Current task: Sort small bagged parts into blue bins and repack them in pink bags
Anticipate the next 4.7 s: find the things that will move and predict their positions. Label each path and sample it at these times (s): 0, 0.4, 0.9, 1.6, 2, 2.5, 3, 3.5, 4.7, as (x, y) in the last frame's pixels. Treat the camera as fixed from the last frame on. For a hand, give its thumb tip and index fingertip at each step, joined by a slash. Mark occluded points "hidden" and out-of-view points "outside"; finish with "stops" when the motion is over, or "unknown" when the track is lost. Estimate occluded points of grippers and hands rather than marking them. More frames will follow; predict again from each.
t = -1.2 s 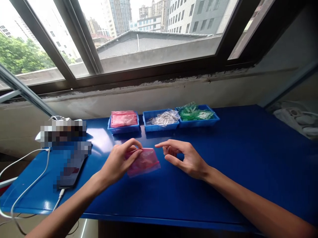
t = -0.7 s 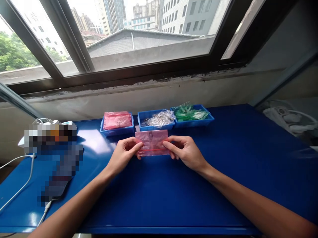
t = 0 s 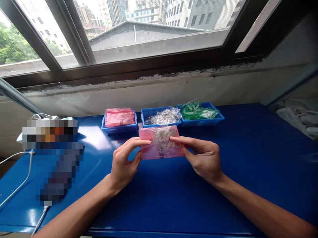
pink plastic bag with parts: (161, 143) (160, 145) (158, 142) (141, 131) (121, 114) stops
left hand: (141, 149)/(150, 144) (145, 146)/(146, 150) (148, 144)/(146, 148) (133, 126)/(129, 129) (111, 111)/(112, 100) (127, 126)/(131, 114) (163, 159)/(160, 166) (161, 163)/(157, 169) (161, 162)/(156, 168)
right hand: (177, 145)/(170, 138) (175, 145)/(170, 148) (170, 143)/(165, 146) (172, 145)/(173, 161) (170, 149)/(170, 164) (167, 152)/(168, 167) (164, 156)/(168, 164) (164, 159)/(168, 167) (161, 156)/(167, 165)

